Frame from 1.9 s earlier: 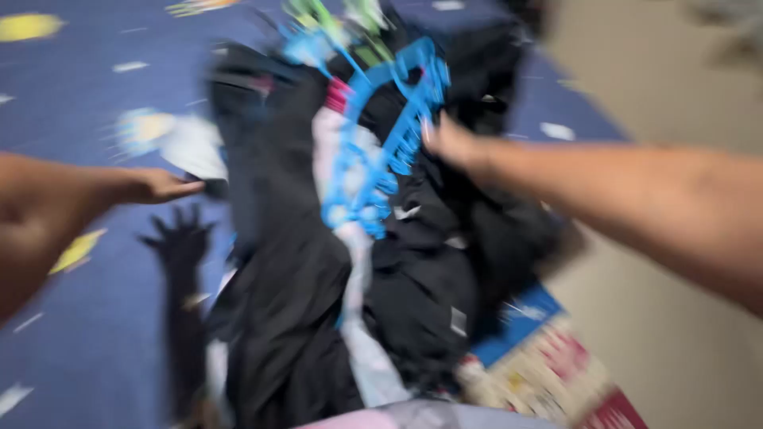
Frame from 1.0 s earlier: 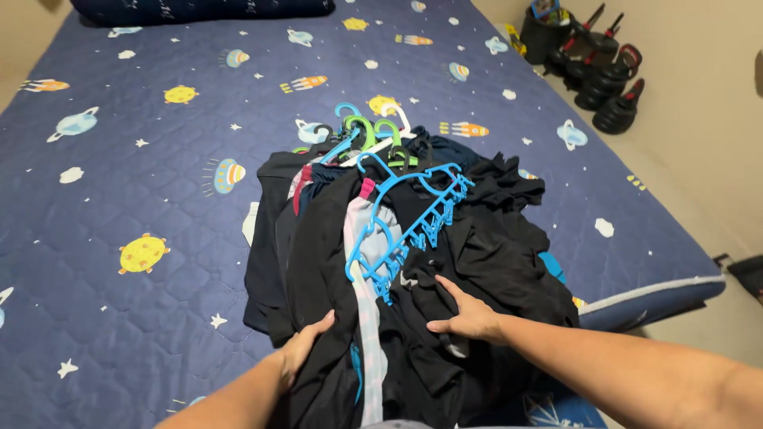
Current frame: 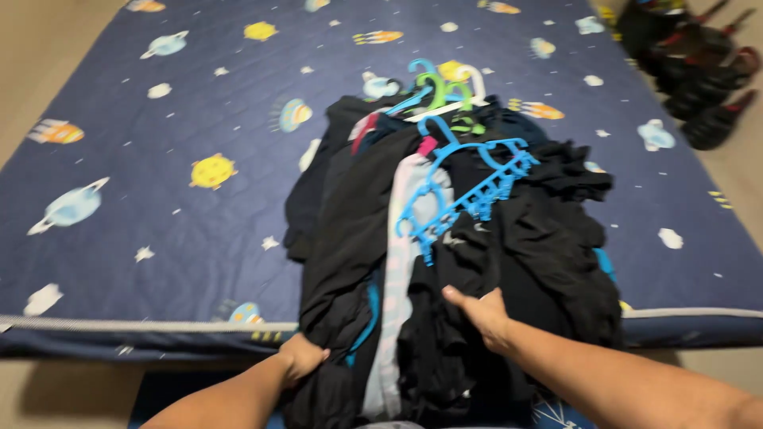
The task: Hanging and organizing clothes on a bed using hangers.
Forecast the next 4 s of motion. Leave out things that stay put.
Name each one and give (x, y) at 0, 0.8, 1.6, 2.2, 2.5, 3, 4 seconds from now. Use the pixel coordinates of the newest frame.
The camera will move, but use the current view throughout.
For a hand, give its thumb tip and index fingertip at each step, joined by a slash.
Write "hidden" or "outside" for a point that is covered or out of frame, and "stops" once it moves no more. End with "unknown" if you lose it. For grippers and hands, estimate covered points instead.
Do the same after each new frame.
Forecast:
blue clip hanger: (467, 188) (470, 198) (488, 108) outside outside outside outside
small black garment: hidden hidden (433, 250) (292, 143) (117, 148) (162, 199) (29, 168)
black underwear: (554, 238) (554, 238) (540, 259) (493, 192) (387, 206) (393, 232) (242, 177)
left hand: (329, 352)/(311, 354) (429, 224)/(417, 225) (425, 104)/(412, 119) outside outside outside outside
right hand: (448, 288)/(470, 289) (484, 270)/(516, 248) (432, 122)/(442, 112) (39, 50)/(108, 55) outside outside/(19, 56) outside

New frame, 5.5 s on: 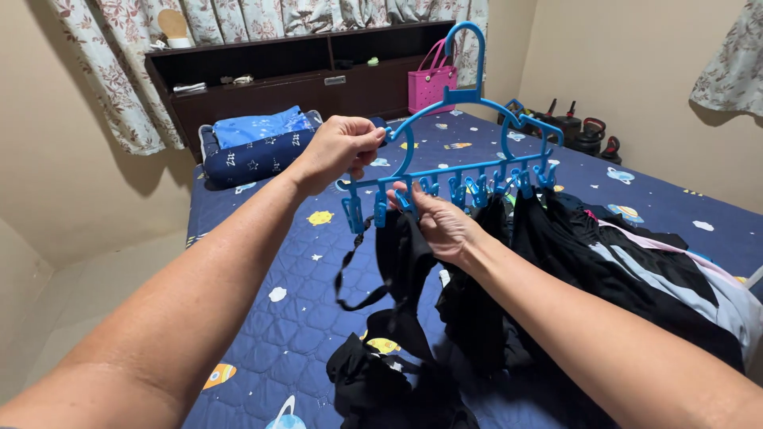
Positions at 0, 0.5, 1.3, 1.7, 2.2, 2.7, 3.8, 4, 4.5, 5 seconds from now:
blue clip hanger: (459, 149) (452, 146) (460, 136) (455, 139) (445, 137) (368, 49) (332, 132) (313, 144) (306, 157) (314, 137)
black strappy undergarment: (403, 268) (369, 366) (369, 366) (369, 366) (369, 366) (369, 366) hidden hidden hidden hidden
black sock with gray patches: hidden hidden (421, 247) (423, 259) (421, 347) (421, 347) hidden hidden hidden hidden
small black garment: (479, 292) (487, 296) (490, 299) (486, 307) (487, 298) (463, 230) (363, 370) stops
black underwear: (566, 250) (561, 244) (569, 240) (565, 242) (557, 233) (541, 219) (438, 249) (408, 259) (430, 266) (426, 254)
left hand: (384, 130)/(372, 152) (379, 128)/(368, 150) (370, 118)/(358, 143) (367, 119)/(355, 144) (359, 118)/(348, 141) (238, 45)/(244, 62) (220, 121)/(216, 148) (199, 132)/(194, 159) (179, 153)/(174, 179) (184, 141)/(182, 165)
right hand: (414, 184)/(395, 186) (416, 180)/(402, 190) (442, 172)/(424, 179) (435, 177)/(418, 178) (425, 205)/(420, 214) (463, 50)/(440, 61) (449, 149)/(442, 143) (446, 163)/(426, 158) (438, 159)/(431, 162) (451, 136)/(453, 141)

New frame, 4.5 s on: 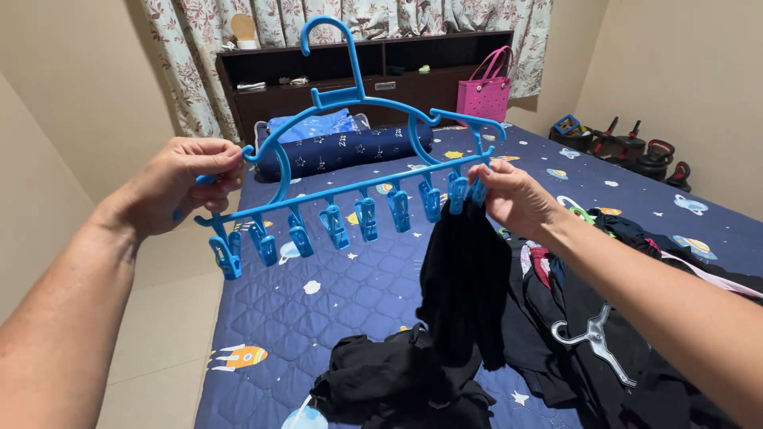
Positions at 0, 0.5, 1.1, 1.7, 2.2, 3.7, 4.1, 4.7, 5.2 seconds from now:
blue clip hanger: (352, 161) (358, 141) (362, 128) (370, 126) (458, 151) (725, 251) stops
black underwear: (465, 280) (462, 267) (468, 273) (441, 358) (441, 358) (441, 358) (441, 358) (441, 358) hidden
black tank top: hidden hidden hidden hidden (675, 357) (643, 389) (724, 405) outside outside
black plastic hanger: (596, 340) (596, 340) (596, 340) (596, 340) (596, 340) (596, 340) (596, 340) outside outside
left hand: (237, 150)/(230, 175) (243, 139)/(239, 162) (239, 135)/(239, 156) (257, 133)/(251, 155) (398, 178)/(407, 196) (553, 385)/(523, 391) (611, 353)/(588, 343) (762, 351)/(738, 329) outside
right hand: (485, 170)/(476, 173) (501, 147)/(503, 152) (500, 132)/(470, 140) (478, 128)/(473, 130) (470, 248)/(447, 251) (646, 303)/(638, 288) (631, 329)/(592, 294) outside outside

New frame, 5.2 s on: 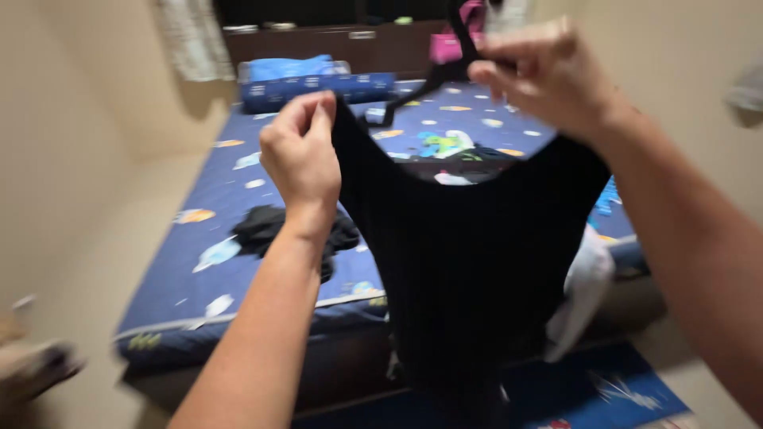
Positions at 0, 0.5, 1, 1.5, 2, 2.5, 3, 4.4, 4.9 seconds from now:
black tank top: (465, 268) (310, 283) (241, 273) (229, 173) (304, 226) stops
black plastic hanger: (477, 89) (357, 151) (362, 73) (351, 95) (406, 161) (556, 199) (614, 182) stops
light blue, pink and black pants: (584, 280) (584, 280) (584, 280) (584, 280) (584, 280) (488, 172) (515, 183) (462, 209) (310, 217)
black plastic hanger: (486, 154) (486, 154) (486, 154) (486, 154) (486, 154) (486, 154) (486, 154) (471, 126) (437, 59)
left hand: (323, 93)/(326, 91) (148, 114)/(159, 114) (139, 106)/(151, 108) outside (370, 182)/(370, 183) (456, 173)/(444, 167) (462, 167)/(443, 160) (395, 147)/(394, 147) outside
right hand: (479, 78)/(484, 63) (361, 144)/(359, 147) (364, 94)/(360, 102) (346, 115)/(345, 106) (423, 160)/(414, 157) (580, 202)/(573, 198) (598, 147)/(600, 150) (463, 134)/(449, 133) (475, 38)/(464, 45)

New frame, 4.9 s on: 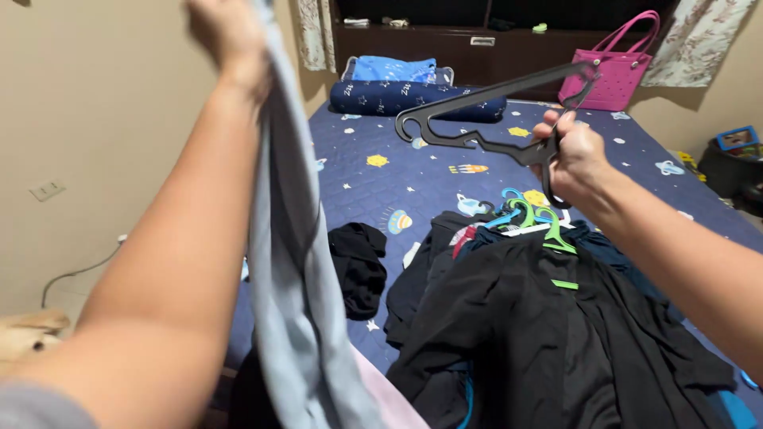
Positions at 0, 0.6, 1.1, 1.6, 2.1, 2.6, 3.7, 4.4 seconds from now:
black plastic hanger: (507, 119) (671, 265) outside stops
black jacket on green hanger: (560, 340) (560, 340) (601, 322) outside outside hidden hidden outside
left hand: outside/(244, 6) (486, 269)/(484, 261) (493, 256)/(475, 234) (548, 215)/(536, 208) (589, 217)/(568, 211) outside/(748, 322) outside outside
right hand: (570, 103)/(550, 111) (694, 256)/(680, 251) outside/(759, 240) (641, 234)/(631, 215) (733, 203)/(733, 185) outside outside outside

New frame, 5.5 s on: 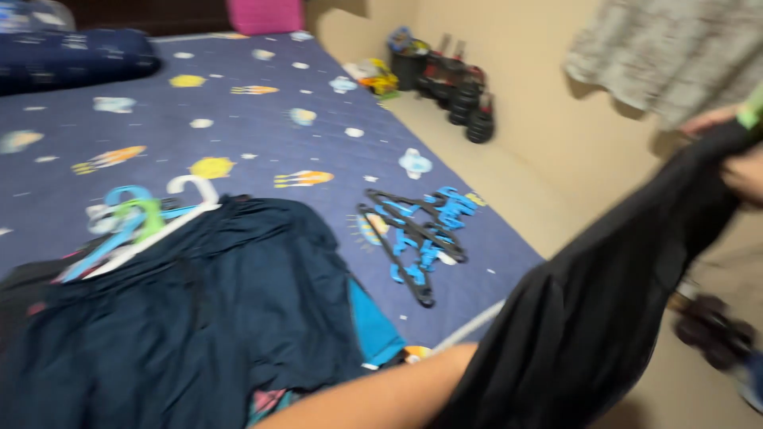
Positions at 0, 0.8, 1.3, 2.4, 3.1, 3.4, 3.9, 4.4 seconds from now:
black jacket on green hanger: (596, 304) (441, 310) stops
navy shorts with blue trim: (203, 316) (260, 357) (267, 369) (298, 374) hidden outside stops
white plastic hanger: (167, 224) (167, 224) (198, 221) (286, 144) (382, 176) stops
black jacket with colorful lining: hidden outside outside outside (225, 409) (226, 408) (240, 428) (280, 390)
left hand: (487, 308)/(487, 300) (91, 333)/(58, 319) (65, 338)/(78, 314) outside outside (82, 426)/(47, 381) outside/(112, 410) outside
right hand: (711, 161)/(709, 141) (267, 236)/(253, 210) (157, 272)/(110, 278) (151, 60)/(154, 66) (151, 384)/(150, 339) (144, 420)/(177, 395) (210, 280)/(223, 280) (365, 360)/(372, 344)

